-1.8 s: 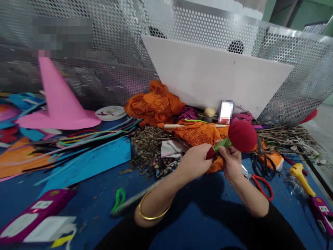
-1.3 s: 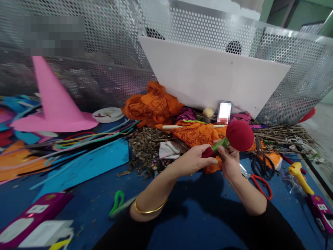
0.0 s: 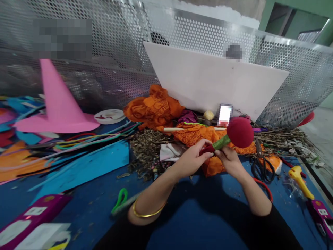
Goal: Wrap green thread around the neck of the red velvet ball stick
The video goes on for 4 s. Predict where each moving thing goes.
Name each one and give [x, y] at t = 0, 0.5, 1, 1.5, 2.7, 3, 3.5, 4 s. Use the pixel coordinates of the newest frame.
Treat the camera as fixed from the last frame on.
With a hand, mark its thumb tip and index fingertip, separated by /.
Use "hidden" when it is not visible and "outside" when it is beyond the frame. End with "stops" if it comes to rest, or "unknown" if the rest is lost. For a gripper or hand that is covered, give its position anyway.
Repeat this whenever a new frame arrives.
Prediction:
stick with red velvet ball head: [239, 132] [240, 132] [235, 127] [232, 123] [234, 129] [234, 127] [237, 136] [244, 144]
left hand: [213, 153]/[213, 147] [214, 153]/[216, 148] [213, 152]/[212, 146] [209, 149]/[209, 138] [211, 151]/[214, 142] [212, 150]/[213, 144] [210, 154]/[212, 149] [212, 161]/[212, 163]
right hand: [213, 152]/[211, 152] [216, 150]/[217, 161] [222, 144]/[218, 147] [217, 147]/[216, 153] [227, 147]/[224, 158] [217, 155]/[217, 168] [224, 152]/[220, 158] [225, 149]/[220, 158]

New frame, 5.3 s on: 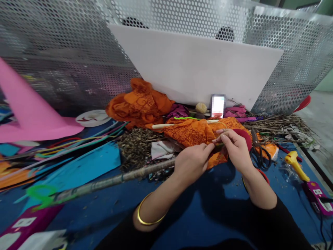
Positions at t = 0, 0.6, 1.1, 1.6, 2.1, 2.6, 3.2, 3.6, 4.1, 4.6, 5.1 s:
stick with red velvet ball head: [243, 138] [237, 142] [234, 124] [229, 119] [233, 123] [234, 125] [239, 137] [243, 142] [247, 145] [246, 141] [235, 144]
left hand: [209, 153]/[212, 149] [204, 155]/[207, 147] [202, 152]/[202, 143] [202, 148]/[200, 140] [208, 150]/[209, 142] [209, 149]/[209, 143] [208, 156]/[207, 155] [206, 158]/[207, 155] [211, 155]/[218, 147] [209, 154]/[213, 150] [201, 154]/[207, 146]
right hand: [221, 135]/[218, 142] [258, 118]/[256, 126] unknown

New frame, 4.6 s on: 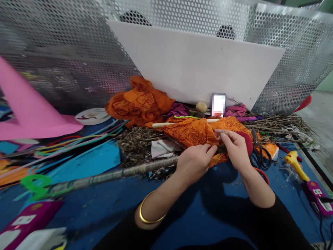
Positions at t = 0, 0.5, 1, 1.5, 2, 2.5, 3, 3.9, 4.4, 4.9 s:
stick with red velvet ball head: [246, 141] [236, 143] [227, 138] [233, 155] [237, 128] [235, 122] [237, 122] [241, 139] [247, 145] [248, 144]
green thread bundle: hidden [239, 130] [244, 134] [241, 130] hidden hidden hidden hidden hidden hidden
left hand: [209, 154]/[214, 149] [201, 153]/[207, 146] [192, 149]/[198, 142] [194, 160]/[201, 154] [198, 154]/[202, 143] [203, 148]/[203, 139] [207, 146]/[208, 139] [210, 154]/[210, 150] [210, 156]/[213, 152] [213, 154]/[219, 147]
right hand: [221, 134]/[219, 141] [250, 121]/[250, 128] [250, 133]/[255, 136] [261, 119]/[261, 124] [211, 149]/[210, 140] [216, 158]/[209, 167] [219, 142]/[218, 154] [214, 138]/[209, 146] [220, 133]/[214, 139] [222, 133]/[216, 137]

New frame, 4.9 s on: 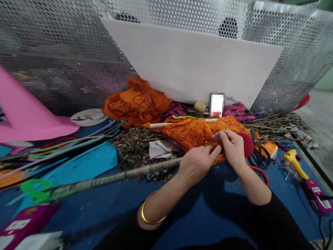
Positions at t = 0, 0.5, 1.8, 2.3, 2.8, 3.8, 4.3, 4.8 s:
stick with red velvet ball head: [247, 144] [221, 145] [235, 124] [229, 117] [232, 122] [235, 129] [230, 128] [232, 132]
green thread bundle: hidden hidden hidden hidden [213, 146] [214, 142] [212, 141] [211, 136]
left hand: [212, 153]/[218, 147] [207, 150]/[212, 145] [197, 156]/[200, 146] [196, 148]/[199, 142] [203, 153]/[204, 143] [205, 154]/[209, 149] [203, 152]/[207, 145] [203, 155]/[208, 152]
right hand: [220, 132]/[214, 137] [224, 132]/[224, 140] [210, 145]/[205, 141] [214, 163]/[206, 175] [220, 145]/[217, 157] [219, 140]/[215, 149] [219, 142]/[215, 152] [217, 135]/[212, 143]

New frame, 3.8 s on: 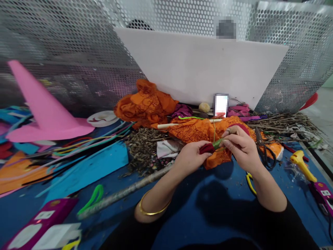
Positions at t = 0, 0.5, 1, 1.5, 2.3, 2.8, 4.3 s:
stick with red velvet ball head: [239, 129] [235, 129] [236, 132] [249, 145] [244, 136] [231, 134] [191, 86]
green thread bundle: [219, 142] [217, 141] [215, 137] [217, 135] [218, 134] [237, 139] [241, 84]
left hand: [210, 154]/[214, 149] [208, 152]/[211, 145] [208, 155]/[213, 152] [210, 157]/[214, 154] [207, 152]/[212, 147] [197, 147]/[205, 140] [153, 134]/[148, 121]
right hand: [223, 140]/[220, 148] [224, 142]/[220, 152] [222, 135]/[216, 143] [221, 133]/[216, 139] [222, 135]/[219, 138] [241, 142]/[244, 148] [247, 61]/[234, 80]

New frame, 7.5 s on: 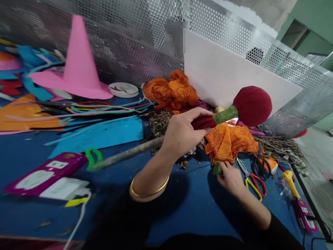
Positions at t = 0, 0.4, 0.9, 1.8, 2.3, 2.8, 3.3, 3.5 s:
stick with red velvet ball head: [252, 106] [254, 106] [253, 106] [254, 109] [255, 111] [255, 112] stops
green thread bundle: [217, 169] [219, 168] [220, 172] [220, 173] [219, 178] [227, 175] [239, 169] [238, 171]
right hand: [220, 174]/[218, 165] [222, 173]/[221, 170] [227, 178]/[223, 175] [230, 180]/[222, 178] [225, 187]/[222, 184] [231, 175]/[227, 171] [241, 165]/[242, 162] [236, 169]/[236, 165]

